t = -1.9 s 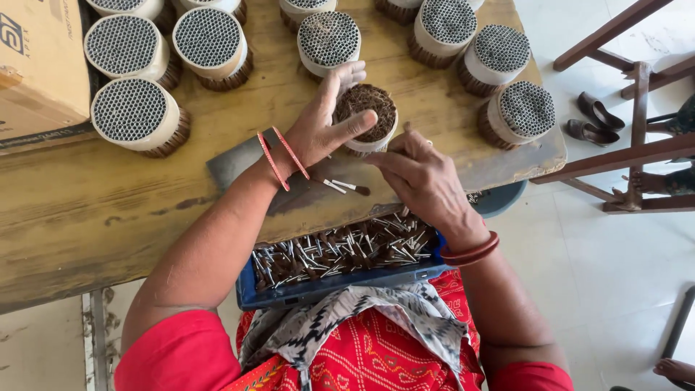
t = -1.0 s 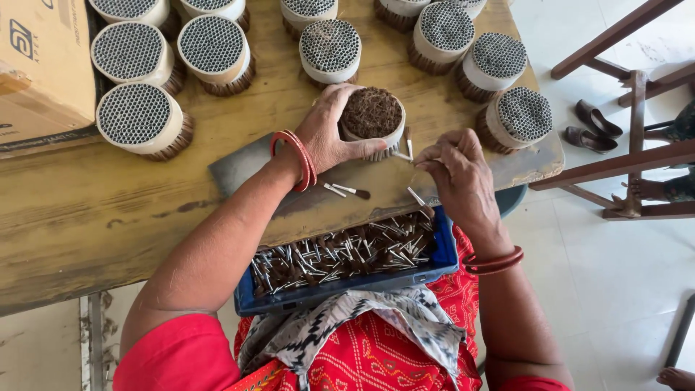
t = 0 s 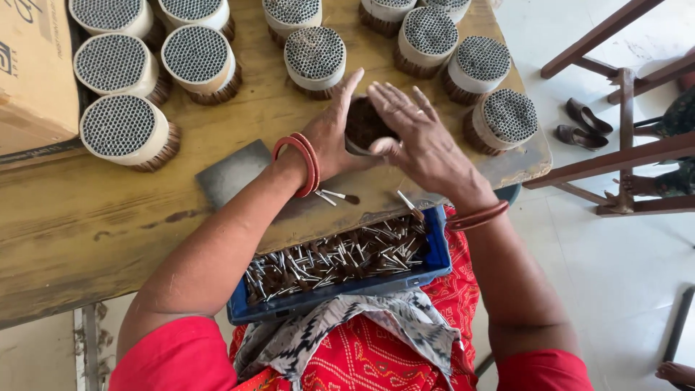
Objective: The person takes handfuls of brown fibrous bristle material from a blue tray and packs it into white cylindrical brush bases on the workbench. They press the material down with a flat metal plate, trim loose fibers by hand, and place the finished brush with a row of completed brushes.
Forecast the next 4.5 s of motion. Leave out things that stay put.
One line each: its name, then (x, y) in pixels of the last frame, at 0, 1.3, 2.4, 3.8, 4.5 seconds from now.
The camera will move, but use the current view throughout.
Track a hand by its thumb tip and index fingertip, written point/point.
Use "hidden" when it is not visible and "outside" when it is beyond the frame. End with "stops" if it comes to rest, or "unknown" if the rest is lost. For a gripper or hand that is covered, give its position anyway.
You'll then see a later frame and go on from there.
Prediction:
small brush tip with metal ferrule: (410, 205) (410, 205) (410, 205) (410, 205) (392, 176)
left hand: (384, 164)/(356, 67) (372, 160)/(348, 68) (379, 167)/(370, 85) (365, 130)/(361, 65) (337, 111)/(349, 89)
right hand: (368, 158)/(372, 87) (400, 162)/(397, 151) (409, 157)/(422, 147) (408, 154)/(412, 142) (382, 193)/(384, 178)

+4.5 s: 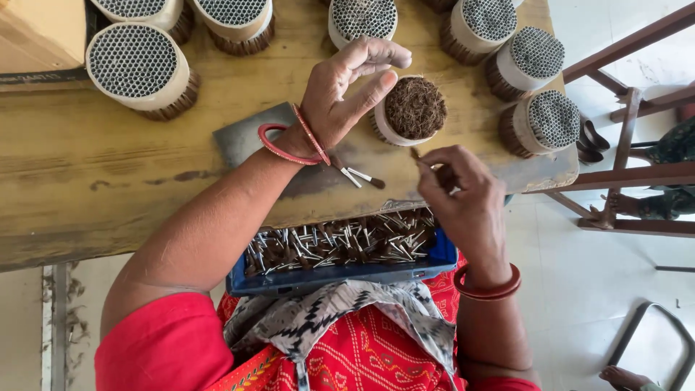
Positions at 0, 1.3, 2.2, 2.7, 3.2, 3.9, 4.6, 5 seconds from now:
brown bristle bundle in white band: (410, 111) (411, 108) (409, 109) (405, 113) (408, 113) (399, 113) (394, 102) (385, 99)
small brush tip with metal ferrule: (366, 177) (426, 153) hidden hidden hidden hidden hidden hidden
left hand: (390, 78)/(402, 56) (419, 152)/(434, 69) (425, 155)/(435, 57) (408, 153)/(434, 77) (414, 161)/(432, 65) (405, 75)/(392, 35) (390, 133)/(396, 56) (377, 141)/(386, 54)
right hand: (415, 175)/(420, 160) (442, 159)/(444, 153) (451, 159)/(438, 151) (435, 135)/(423, 124) (427, 143)/(413, 137) (374, 190)/(379, 174) (404, 138)/(412, 55) (389, 147)/(404, 61)

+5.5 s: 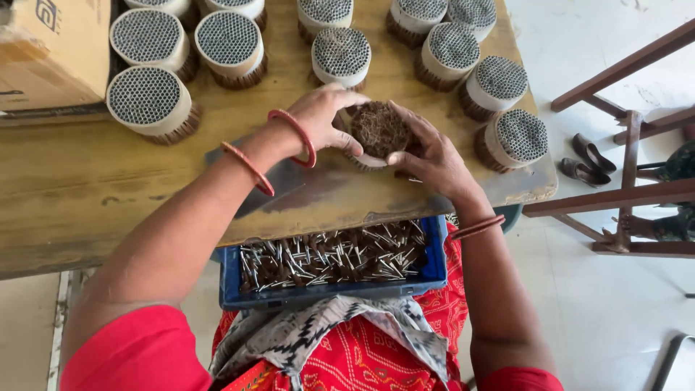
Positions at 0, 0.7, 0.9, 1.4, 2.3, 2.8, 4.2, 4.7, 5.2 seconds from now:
brown bristle bundle in white band: (378, 133) (365, 147) (370, 135) (359, 146) (366, 137) (370, 139) (259, 167) (246, 211) (273, 180)
blue tray of brush tips: (332, 262) (332, 262) (332, 262) (332, 262) (332, 262) (332, 262) (332, 262) (332, 262) (349, 256)
left hand: (359, 151)/(359, 101) (338, 173)/(355, 113) (344, 159)/(349, 107) (329, 174)/(354, 102) (340, 153)/(364, 101) (351, 165)/(353, 113) (282, 197)/(238, 142) (193, 230)/(148, 192) (293, 214)/(229, 136)
right hand: (389, 163)/(395, 107) (370, 181)/(373, 109) (389, 155)/(390, 103) (355, 178)/(359, 104) (366, 171)/(371, 92) (375, 177)/(376, 110) (394, 241)/(384, 231) (342, 256)/(345, 217) (357, 200)/(365, 175)

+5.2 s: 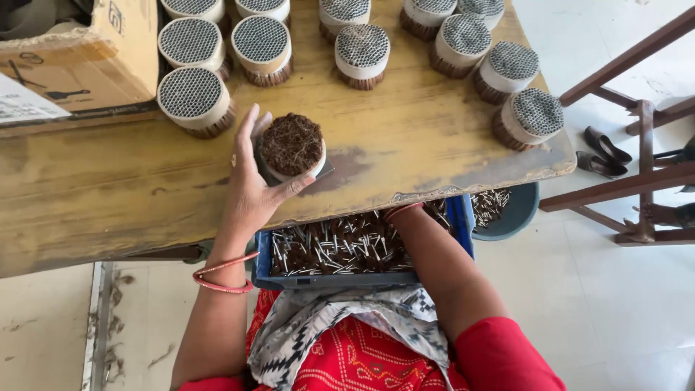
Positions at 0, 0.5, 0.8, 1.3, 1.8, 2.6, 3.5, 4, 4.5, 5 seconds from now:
brown bristle bundle in white band: (293, 148) (280, 132) (275, 131) (197, 130) (267, 127) (264, 142) (294, 113) (304, 126) (290, 132) (303, 148)
left hand: (313, 178)/(252, 106) (308, 160)/(257, 103) (304, 162)/(251, 104) (280, 175)/(185, 81) (297, 153)/(247, 107) (294, 165)/(248, 106) (325, 138)/(273, 95) (329, 158)/(285, 82) (319, 162)/(263, 99) (333, 174)/(289, 106)
right hand: (369, 186)/(375, 163) (415, 200)/(421, 178) (397, 192)/(398, 169) (368, 163)/(368, 143) (386, 168)/(383, 159) (384, 170)/(382, 165) (387, 166)/(386, 156) (384, 169)/(384, 151) (385, 169)/(384, 160) (385, 169)/(386, 149)

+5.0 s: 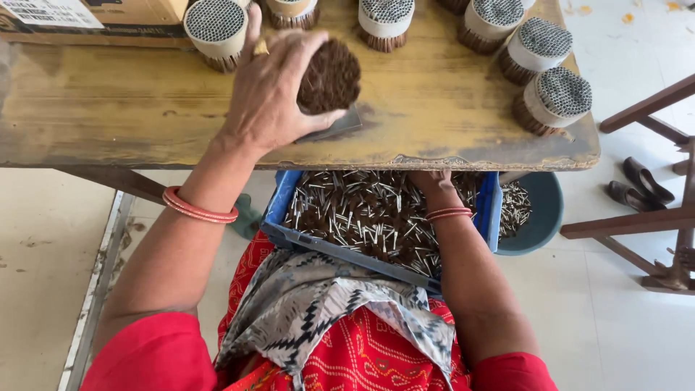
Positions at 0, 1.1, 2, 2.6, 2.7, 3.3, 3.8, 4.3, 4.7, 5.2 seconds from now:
brown bristle bundle in white band: (327, 76) hidden (322, 79) (317, 80) (319, 76) (308, 67) (318, 60) (307, 75) (315, 58) (310, 57)

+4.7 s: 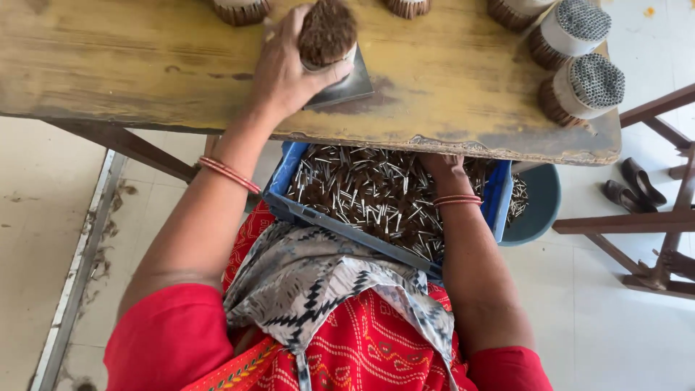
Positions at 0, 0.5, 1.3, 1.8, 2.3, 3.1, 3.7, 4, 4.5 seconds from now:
brown bristle bundle in white band: (328, 37) (325, 36) (291, 12) (329, 55) (314, 43) (330, 66) (319, 37) (332, 56) (321, 61)
left hand: (347, 68)/(320, 8) (348, 84)/outside (353, 69)/outside (348, 92)/(308, 15) (339, 80)/(290, 11) (352, 98)/(307, 18) (341, 76)/(296, 11) (355, 92)/(322, 8) (346, 97)/(299, 12)

